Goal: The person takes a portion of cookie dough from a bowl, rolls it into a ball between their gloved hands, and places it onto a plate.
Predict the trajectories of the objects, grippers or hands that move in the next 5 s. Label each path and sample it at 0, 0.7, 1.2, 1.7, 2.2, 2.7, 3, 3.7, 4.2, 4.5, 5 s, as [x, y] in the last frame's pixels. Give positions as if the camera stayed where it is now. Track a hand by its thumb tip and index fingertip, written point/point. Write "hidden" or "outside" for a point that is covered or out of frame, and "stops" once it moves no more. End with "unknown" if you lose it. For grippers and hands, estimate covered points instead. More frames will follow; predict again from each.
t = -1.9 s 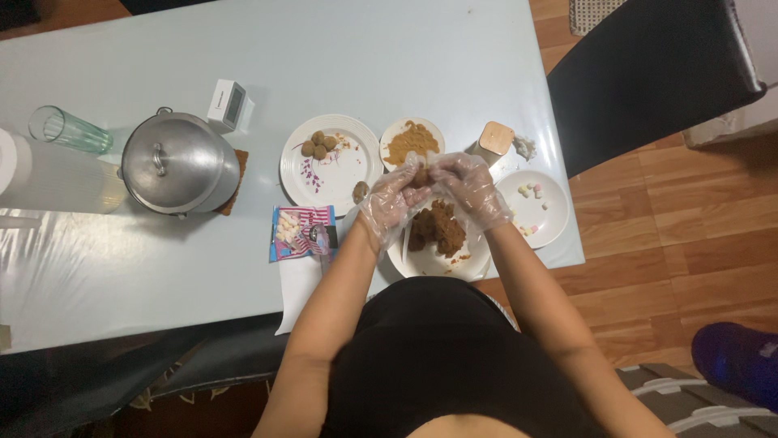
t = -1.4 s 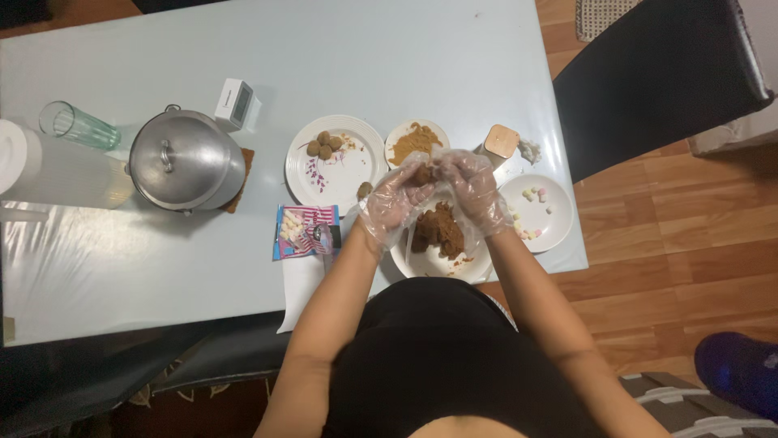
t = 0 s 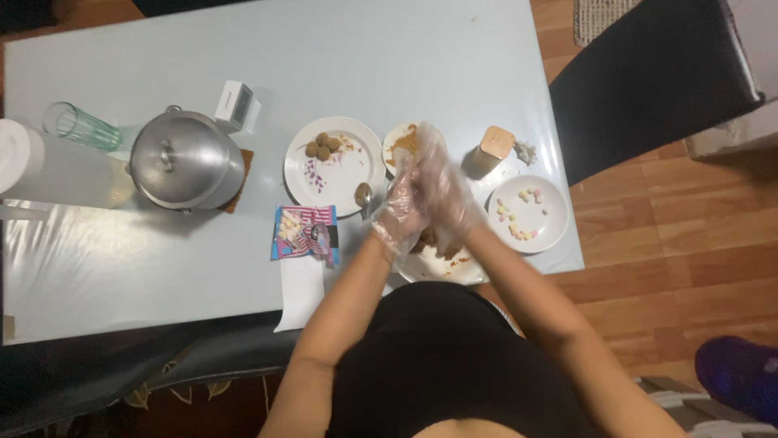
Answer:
brown cookie dough ball: hidden hidden hidden hidden hidden hidden hidden [407, 190] [403, 173] [400, 162] [395, 142]
left hand: [425, 166]/[439, 161] [420, 176]/[447, 174] [429, 193]/[449, 179] [424, 193]/[446, 192] [412, 168]/[446, 170] [404, 167]/[445, 164] [389, 166]/[425, 165] [408, 170]/[427, 159] [402, 163]/[441, 161] [381, 175]/[424, 172] [345, 194]/[375, 187]
right hand: [417, 153]/[414, 143] [420, 204]/[431, 148] [391, 236]/[407, 172] [433, 195]/[438, 192] [404, 193]/[412, 157] [398, 203]/[414, 144] [404, 221]/[408, 174] [445, 121]/[441, 167] [393, 201]/[394, 150] [408, 207]/[411, 188] [418, 144]/[419, 156]

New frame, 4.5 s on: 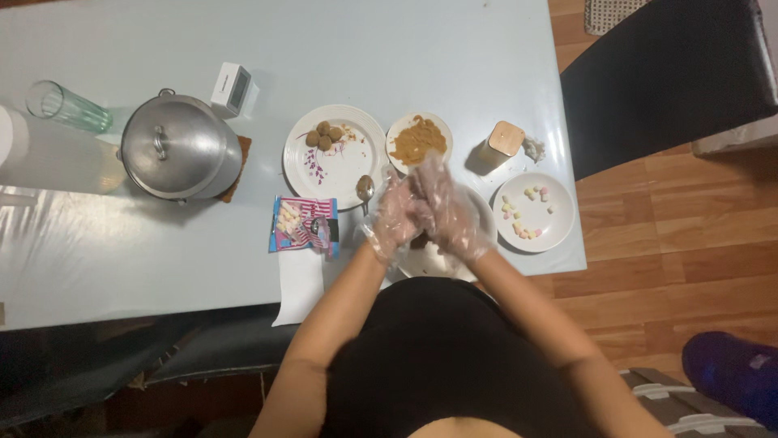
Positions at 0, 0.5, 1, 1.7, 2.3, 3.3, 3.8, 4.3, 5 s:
brown cookie dough ball: [409, 158] [405, 140] stops
white plastic spoon: hidden [404, 230] [404, 230] hidden hidden hidden [419, 188] [419, 192] hidden
brown cookie dough portion: hidden hidden hidden hidden hidden hidden [428, 181] [428, 186] [447, 202]
left hand: [387, 170]/[431, 167] [349, 188]/[380, 180] [338, 185]/[368, 176] [385, 191]/[394, 190] [411, 211]/[414, 211] [424, 207]/[431, 206] [418, 200]/[421, 195] [416, 206]/[417, 204] [429, 209]/[433, 210]
right hand: [415, 205]/[418, 184] [425, 136]/[426, 149] [468, 147]/[465, 149] [412, 238]/[412, 226] [452, 199]/[448, 195] [439, 195]/[447, 179] [458, 195]/[455, 200] [444, 220]/[439, 215] [444, 203]/[445, 194]

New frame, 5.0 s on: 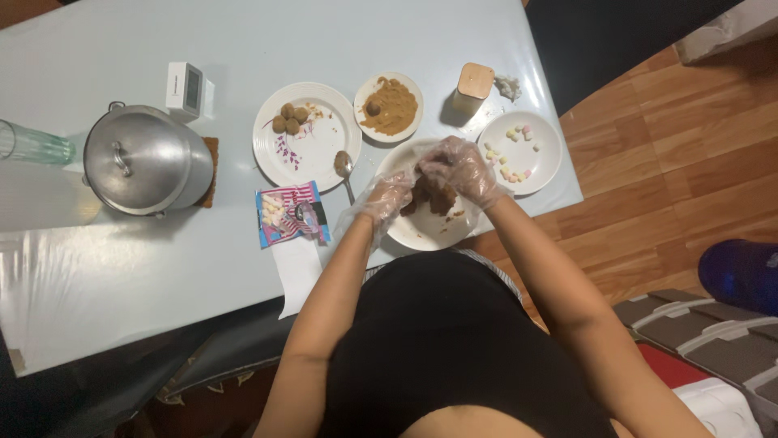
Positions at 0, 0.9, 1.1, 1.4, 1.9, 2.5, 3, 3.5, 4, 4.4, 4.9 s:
white plastic spoon: hidden hidden hidden [419, 170] [421, 176] [422, 182] [416, 182] [417, 185] [423, 184] [420, 185] [421, 191]
left hand: [413, 179]/[417, 179] [419, 172]/[423, 175] [419, 172]/[427, 174] [415, 171]/[422, 179] [417, 173]/[424, 178] [423, 176]/[431, 185] [418, 170]/[426, 174] [422, 165]/[431, 162] [422, 175]/[428, 172] [418, 174]/[427, 172] [419, 186]/[431, 195]
right hand: [425, 169]/[425, 160] [426, 159]/[425, 156] [430, 156]/[425, 151] [434, 150]/[427, 159] [423, 163]/[424, 149] [426, 160]/[421, 157] [423, 165]/[422, 154] [423, 168]/[430, 154] [434, 163]/[433, 167] stops

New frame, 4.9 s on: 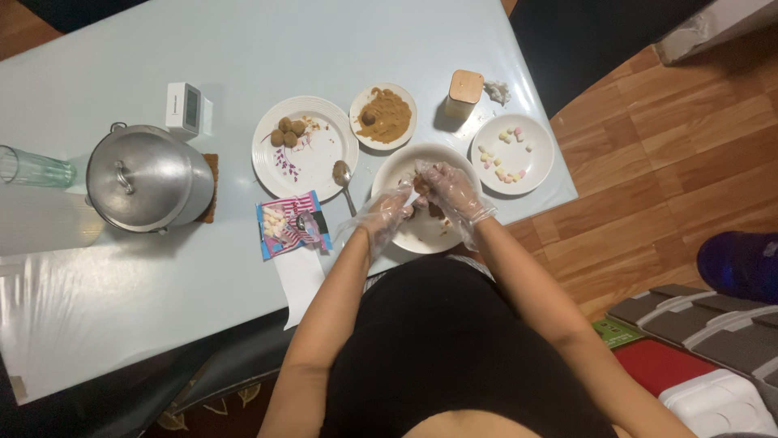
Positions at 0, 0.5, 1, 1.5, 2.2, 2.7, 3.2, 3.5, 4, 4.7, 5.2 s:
white plastic spoon: [412, 197] [406, 198] hidden hidden hidden [413, 193] [397, 189] [399, 192] [407, 190] hidden hidden
brown cookie dough portion: [421, 184] [416, 183] [423, 178] [422, 174] [421, 168] [423, 178] [407, 173] [409, 176] [417, 182] [426, 173] [434, 165]
left hand: [410, 193]/[423, 200] [408, 186]/[416, 195] [413, 187]/[422, 192] [407, 195]/[412, 195] [410, 190]/[418, 193] [406, 186]/[413, 195] [393, 186]/[400, 194] [394, 186]/[402, 194] [405, 196]/[403, 208] [402, 204]/[396, 191] [408, 189]/[404, 180]
right hand: [424, 167]/[423, 176] [432, 175]/[439, 174] [417, 188]/[421, 157] [420, 172]/[422, 181] [414, 179]/[414, 177] [427, 173]/[418, 183] [435, 189]/[424, 182] [432, 185]/[426, 178] [410, 196]/[417, 184] [431, 172]/[431, 163] [427, 171]/[426, 160]

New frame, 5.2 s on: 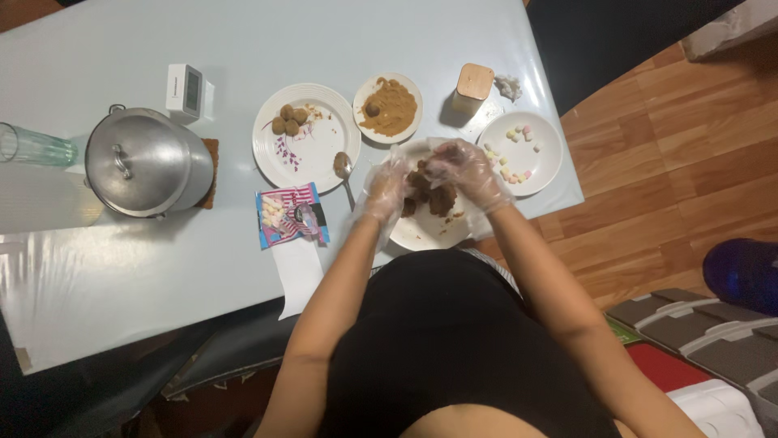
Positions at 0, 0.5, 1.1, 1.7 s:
left hand: [414, 182]/[410, 173] [421, 162]/[436, 160] [402, 147]/[416, 133] [404, 149]/[425, 139]
right hand: [434, 164]/[434, 153] [419, 142]/[419, 112] [399, 171]/[413, 123] [395, 175]/[418, 116]

